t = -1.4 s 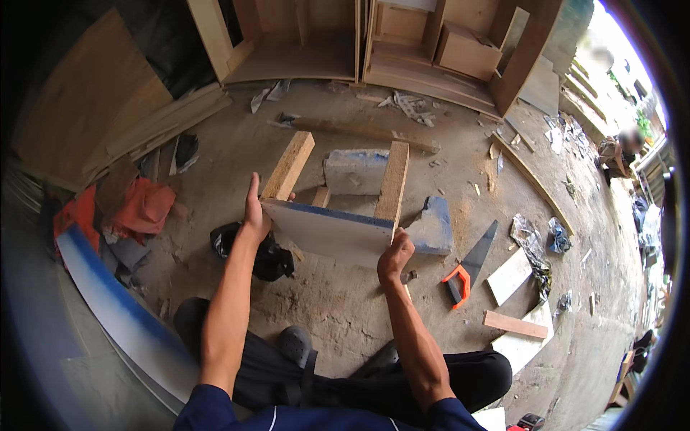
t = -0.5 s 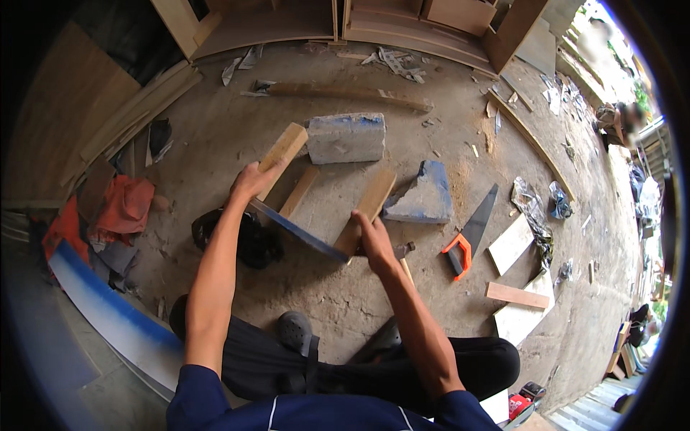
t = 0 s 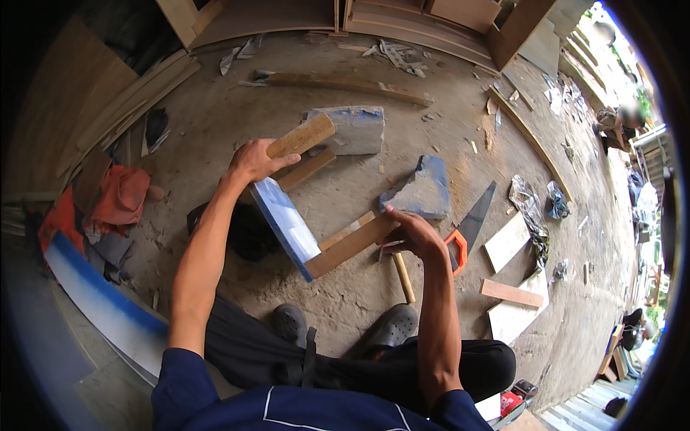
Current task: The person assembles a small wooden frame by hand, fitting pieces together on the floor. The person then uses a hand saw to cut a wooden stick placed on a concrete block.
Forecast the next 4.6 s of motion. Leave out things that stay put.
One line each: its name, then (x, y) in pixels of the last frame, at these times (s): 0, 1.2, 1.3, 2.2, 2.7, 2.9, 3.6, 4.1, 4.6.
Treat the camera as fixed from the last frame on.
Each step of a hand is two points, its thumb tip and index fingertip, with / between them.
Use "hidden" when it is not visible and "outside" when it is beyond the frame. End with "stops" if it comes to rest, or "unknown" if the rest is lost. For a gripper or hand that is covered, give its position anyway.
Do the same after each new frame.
small wooden stool frame with blue-white panel: (307, 210) (307, 201) (308, 199) (297, 193) (306, 192) stops
left hand: (300, 160)/(281, 151) (327, 153)/(322, 118) (328, 155)/(323, 118) (410, 219)/(388, 195) (408, 210)/(391, 201) (391, 212)/(380, 200) (342, 344)/(329, 327) unknown
right hand: (388, 205)/(381, 218) (360, 198)/(363, 216) (360, 199)/(363, 216) (398, 197)/(388, 202) (418, 215)/(413, 218) (407, 237)/(401, 238) (446, 334)/(425, 288) unknown

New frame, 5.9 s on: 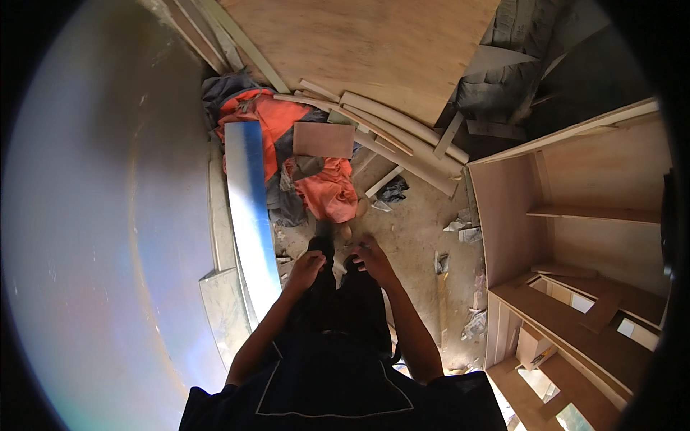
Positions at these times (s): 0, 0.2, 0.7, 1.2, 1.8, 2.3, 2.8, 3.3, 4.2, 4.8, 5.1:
long thin plywood strip: (375, 128) (375, 128) (375, 128) (368, 130) (399, 132) (494, 120) (433, 317) (384, 397) (407, 415) (429, 405) (423, 410)
left hand: (322, 257)/(321, 255) (339, 236)/(338, 236) (341, 189)/(343, 193) (364, 206)/(364, 211) (372, 155)/(371, 161) (473, 101)/(477, 119) (498, 273)/(477, 286) (458, 374)/(441, 379) (482, 400)/(470, 395) (491, 389)/(476, 392) (484, 392)/(469, 397)
right hand: (357, 250)/(359, 240) (373, 234)/(377, 226) (372, 185)/(378, 184) (374, 138)/(378, 132) (418, 178)/(424, 185) (460, 195)/(454, 207) (381, 292)/(378, 305) (335, 358)/(325, 360) (362, 383)/(342, 377) (383, 366)/(366, 365) (379, 372)/(360, 372)

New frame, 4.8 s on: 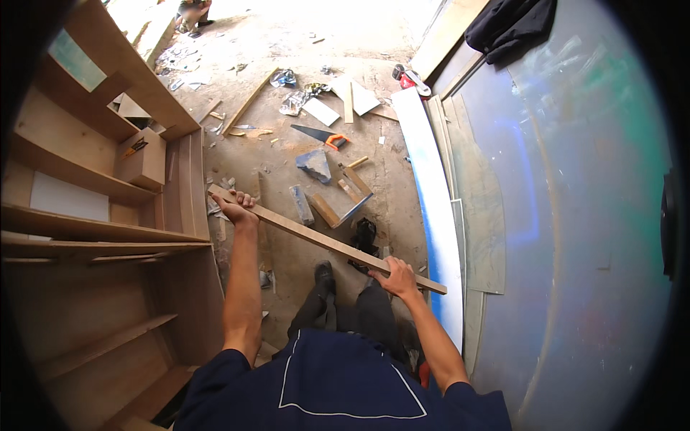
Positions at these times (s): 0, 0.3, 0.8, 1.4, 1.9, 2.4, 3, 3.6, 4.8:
long thin plywood strip: (323, 241) (332, 234) (355, 224) (403, 237) (416, 260) (417, 258) (394, 223) (341, 202) (360, 286)
left hand: (210, 195)/(232, 192) (219, 189)/(241, 186) (245, 204)/(253, 202) (297, 256)/(297, 252) (317, 308)/(320, 302) (334, 314)/(337, 305) (330, 293)/(335, 278) (376, 227)/(377, 232) (371, 270)/(371, 265)
right hand: (370, 272)/(386, 265) (376, 263)/(395, 260) (386, 243)/(403, 229) (410, 243)/(404, 229) (425, 257)/(420, 254) (421, 259)/(419, 247) (406, 219)/(406, 211) (378, 191)/(376, 187) (377, 265)/(374, 265)

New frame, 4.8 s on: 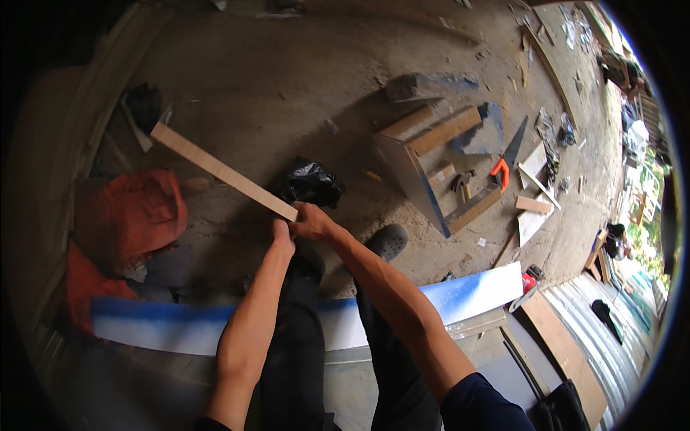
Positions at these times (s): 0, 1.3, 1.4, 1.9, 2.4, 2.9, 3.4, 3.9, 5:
long thin plywood strip: (243, 184) (465, 184) (488, 198) (577, 242) (556, 242) (525, 222) (526, 241) (507, 269) (440, 245)
left hand: (277, 205)/(287, 204) (452, 123)/(451, 149) (485, 138)/(480, 162) (595, 234)/(576, 225) (587, 196)/(562, 200) (549, 125)/(522, 147) (548, 158)/(518, 172) (548, 188)/(519, 207) (449, 153)/(425, 171)
right hand: (287, 224)/(287, 215) (444, 271)/(468, 222) (471, 275)/(498, 231) (568, 267)/(572, 255) (536, 278)/(544, 268) (530, 247)/(524, 241) (523, 270)/(529, 258) (500, 292)/(495, 283) (443, 265)/(448, 269)

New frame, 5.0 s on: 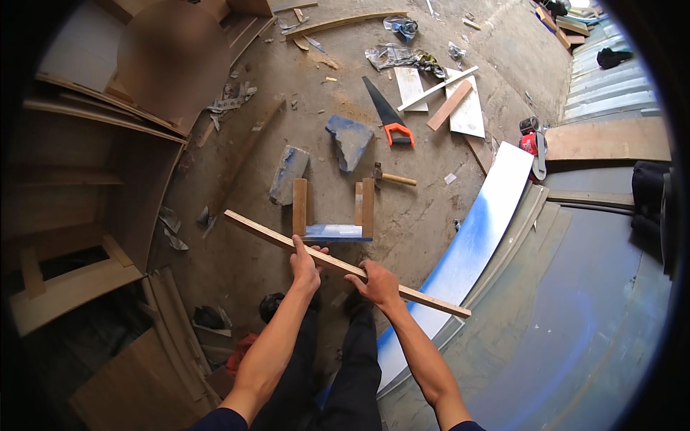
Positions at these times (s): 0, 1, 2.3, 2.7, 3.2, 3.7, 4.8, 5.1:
long thin plywood strip: (343, 266) (386, 226) (373, 188) (374, 173) (378, 181) (371, 185) (364, 178) (373, 175)
left hand: (294, 236)/(308, 243) (318, 212)/(306, 217) (301, 181)/(294, 180) (291, 173)/(290, 176) (294, 175)/(296, 179) (279, 179)/(288, 179) (291, 177)/(291, 176) (292, 173)/(292, 172)
right hand: (350, 275)/(364, 269) (387, 234)/(397, 226) (379, 200)/(380, 179) (367, 185)/(373, 171) (362, 191)/(373, 177) (364, 190)/(366, 175) (368, 182)/(375, 169) (364, 179)/(376, 171)

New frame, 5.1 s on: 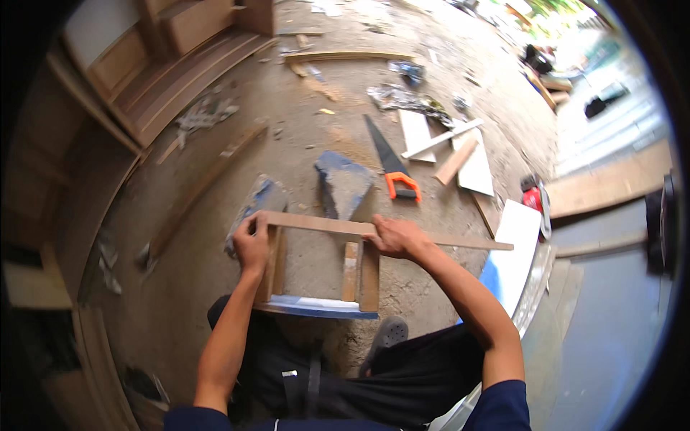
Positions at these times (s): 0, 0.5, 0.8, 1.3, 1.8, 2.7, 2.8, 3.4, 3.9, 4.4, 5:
long thin plywood strip: (383, 232) (398, 238) (402, 242) (392, 235) (390, 235) (391, 234) (395, 233) (400, 219) (404, 242) (396, 244) (397, 242)
left hand: (265, 214)/(264, 214) (260, 215)/(260, 216) (264, 218)/(263, 219) (257, 218)/(253, 220) (262, 217)/(259, 224) (262, 231)/(260, 234) (262, 229)/(261, 233) (271, 224)/(263, 229) (265, 209)/(265, 222) (263, 208)/(270, 226) (266, 211)/(265, 231)
right hand: (368, 236)/(383, 227) (364, 239)/(377, 230) (370, 247)/(378, 233) (385, 245)/(382, 231) (389, 245)/(381, 227) (391, 244)/(386, 226) (391, 242)/(387, 225) (396, 228)/(394, 211) (381, 247)/(383, 238) (375, 252)/(374, 240) (377, 248)/(373, 233)

